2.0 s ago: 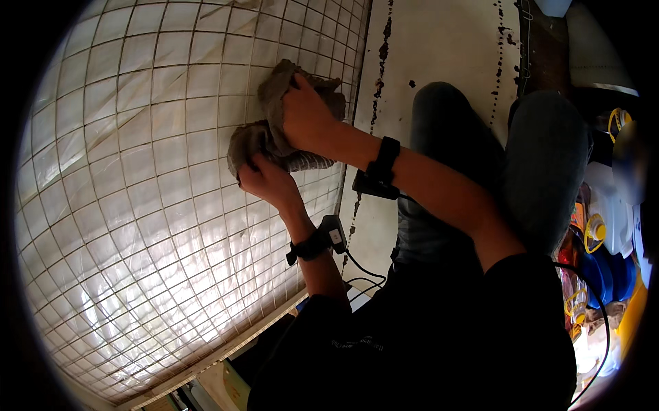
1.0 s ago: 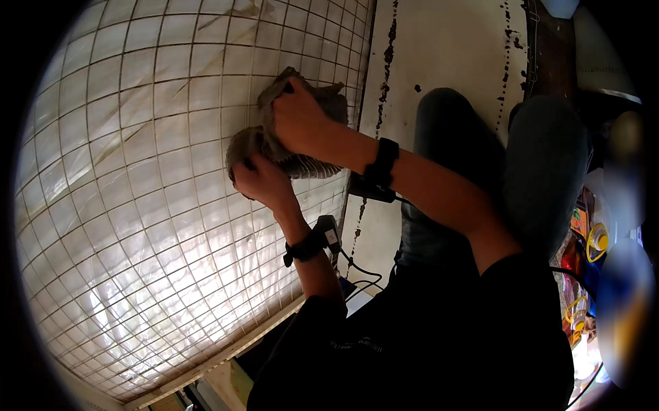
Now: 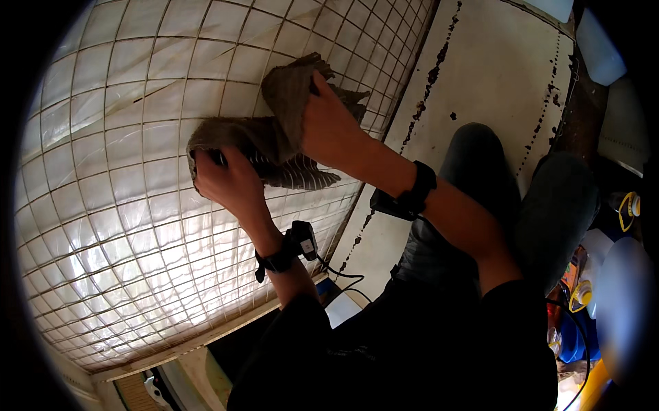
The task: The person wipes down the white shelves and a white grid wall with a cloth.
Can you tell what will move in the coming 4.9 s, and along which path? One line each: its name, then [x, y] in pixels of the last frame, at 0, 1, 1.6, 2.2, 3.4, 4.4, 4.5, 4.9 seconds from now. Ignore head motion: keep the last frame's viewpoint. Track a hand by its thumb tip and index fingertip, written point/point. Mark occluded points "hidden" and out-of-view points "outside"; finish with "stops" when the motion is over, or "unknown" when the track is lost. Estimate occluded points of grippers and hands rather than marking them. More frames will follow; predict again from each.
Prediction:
gray-brown cleaning cloth: [272, 125] [292, 93] [295, 99] [267, 122] [283, 93] [262, 103] [274, 94] [266, 101]
left hand: [220, 143]/[217, 142] [277, 95]/[265, 97] [275, 98]/[279, 113] [240, 150]/[249, 155] [225, 139]/[220, 134] [266, 131]/[256, 124] [270, 126]/[261, 120] [270, 132]/[258, 118]
right hand: [292, 130]/[279, 104] [302, 127]/[291, 105] [300, 126]/[292, 100] [270, 128]/[250, 100] [239, 119]/[248, 108] [281, 126]/[283, 116] [288, 119]/[290, 109] [282, 113]/[283, 103]

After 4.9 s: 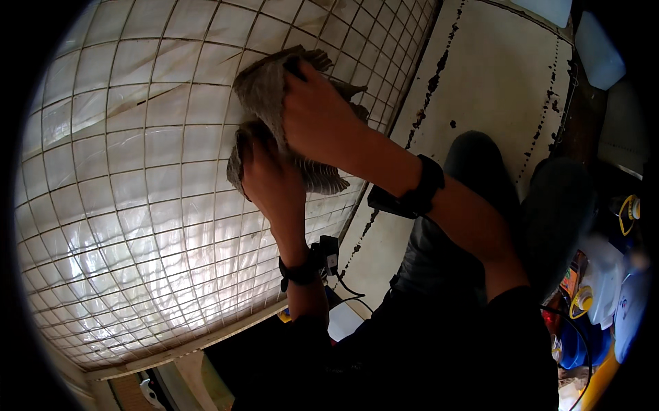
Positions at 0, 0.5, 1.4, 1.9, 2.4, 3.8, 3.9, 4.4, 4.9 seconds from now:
gray-brown cleaning cloth: [270, 111] [275, 119] [289, 119] [303, 106] [403, 105] [424, 85] [392, 94] [381, 90] [382, 88]
left hand: [273, 142]/[262, 128] [269, 141]/[261, 137] [280, 136]/[272, 131] [310, 161]/[310, 155] [432, 167]/[423, 153] [403, 106]/[408, 99] [365, 115]/[365, 108] [360, 104]/[359, 106] [364, 102]/[363, 107]
right hand: [285, 124]/[286, 114] [300, 124]/[304, 118] [327, 100]/[329, 97] [311, 69]/[319, 67] [418, 52]/[420, 33] [417, 81]/[411, 63] [385, 86]/[381, 68] [365, 100]/[357, 77] [369, 94]/[374, 84]

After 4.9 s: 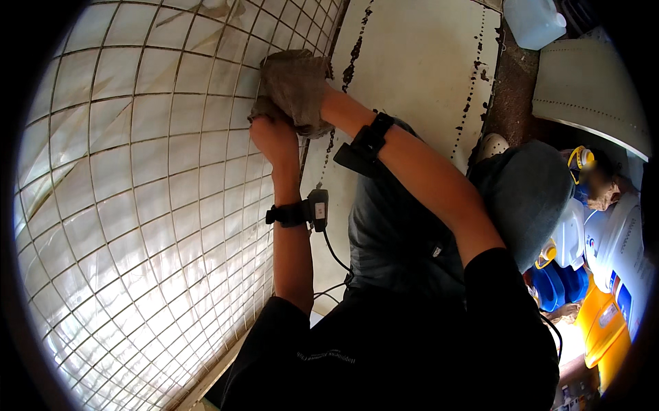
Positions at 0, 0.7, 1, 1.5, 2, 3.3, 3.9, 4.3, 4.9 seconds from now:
gray-brown cleaning cloth: [295, 90] [292, 90] [294, 92] [289, 111] [297, 113] [287, 136] [287, 120] [282, 125] [280, 124]
left hand: [277, 110]/[278, 115] [278, 114]/[285, 121] [280, 120]/[287, 123] [283, 149]/[287, 138] [282, 149]/[288, 142] [283, 158]/[283, 148] [266, 159]/[271, 167] [261, 147]/[266, 155] [264, 149]/[276, 159]
right hand: [282, 100]/[285, 89] [281, 98]/[282, 86] [278, 97]/[281, 87] [284, 112]/[287, 110] [287, 119]/[284, 112] [288, 148]/[290, 138] [290, 133]/[266, 114] [278, 152]/[260, 133] [276, 143]/[261, 121]

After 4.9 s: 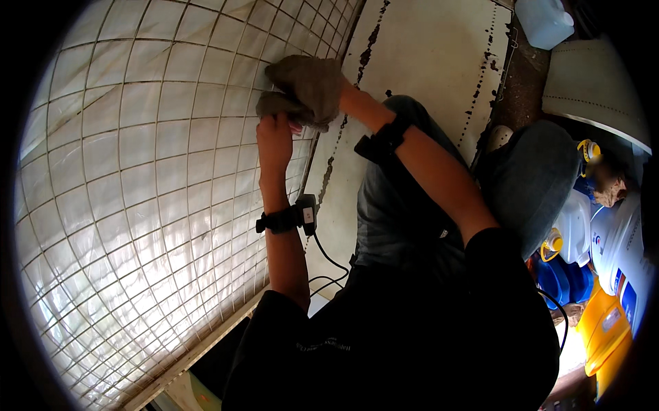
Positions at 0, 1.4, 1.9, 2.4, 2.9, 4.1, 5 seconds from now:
gray-brown cleaning cloth: [305, 90] [288, 106] [295, 100] [296, 91] [323, 75] [313, 70] [297, 78]
left hand: [287, 110]/[297, 122] [256, 111]/[269, 100] [262, 114]/[273, 107] [271, 108]/[285, 107] [276, 106]/[289, 106] [288, 78]/[299, 98] [264, 78]/[277, 68]
right hand: [299, 108]/[286, 86] [277, 117]/[280, 108] [280, 119]/[281, 110] [293, 107]/[294, 100] [317, 84]/[315, 67] [309, 87]/[292, 64] [276, 92]/[276, 83]

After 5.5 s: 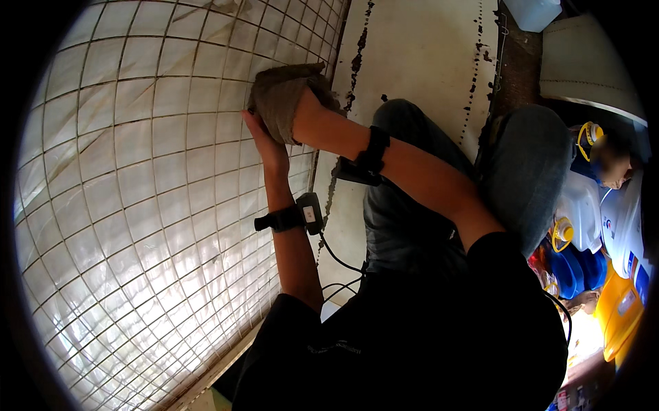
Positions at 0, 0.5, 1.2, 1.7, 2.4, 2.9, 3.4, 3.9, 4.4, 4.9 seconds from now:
gray-brown cleaning cloth: [284, 99] [279, 106] [287, 82] [292, 84] [285, 81] [279, 82] [268, 80] [261, 77] [272, 76] [264, 78]
left hand: [243, 112]/[265, 94] [231, 129]/[261, 106] [248, 104]/[271, 86] [265, 94]/[292, 95] [260, 108]/[274, 117] [247, 90]/[259, 109] [261, 104]/[253, 105] [269, 108]/[250, 101] [254, 99]/[253, 104] [262, 104]/[249, 105]
right hand: [269, 113]/[274, 108] [261, 125]/[258, 112] [292, 101]/[271, 94] [293, 106]/[284, 91] [261, 96]/[257, 68] [257, 103]/[249, 81] [256, 95]/[254, 84] [253, 88]/[254, 83] [269, 88]/[265, 79] [260, 90]/[258, 79]

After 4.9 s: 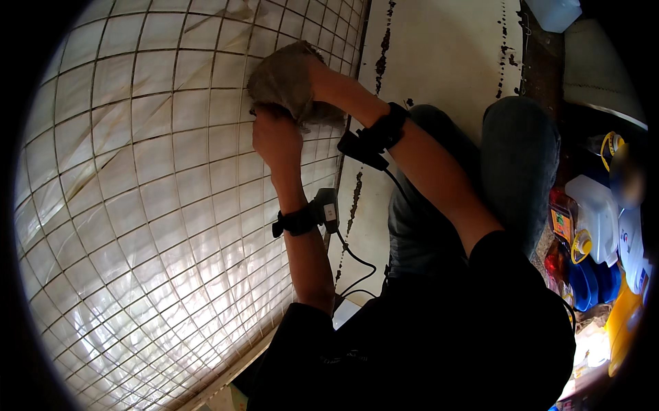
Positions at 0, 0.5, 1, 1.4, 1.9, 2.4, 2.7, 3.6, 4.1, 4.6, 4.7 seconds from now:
gray-brown cleaning cloth: [286, 82] [289, 83] [282, 91] [279, 85] [287, 81] [277, 83] [283, 83] [287, 70] [293, 68] [280, 73] [297, 62]
left hand: [286, 109]/[272, 110] [279, 112]/[274, 110] [281, 120]/[275, 119] [283, 116]/[279, 115] [275, 111]/[276, 113] [281, 109]/[282, 114] [279, 107]/[280, 116] [262, 83]/[272, 89] [285, 96]/[285, 94] [273, 97]/[286, 103] [279, 92]/[291, 102]
right hand: [283, 94]/[280, 83] [281, 98]/[278, 90] [278, 104]/[272, 95] [267, 92]/[263, 82] [268, 97]/[262, 88] [272, 94]/[268, 82] [277, 94]/[277, 83] [281, 81]/[280, 73] [290, 89]/[290, 80] [274, 79]/[272, 70] [282, 73]/[283, 66]

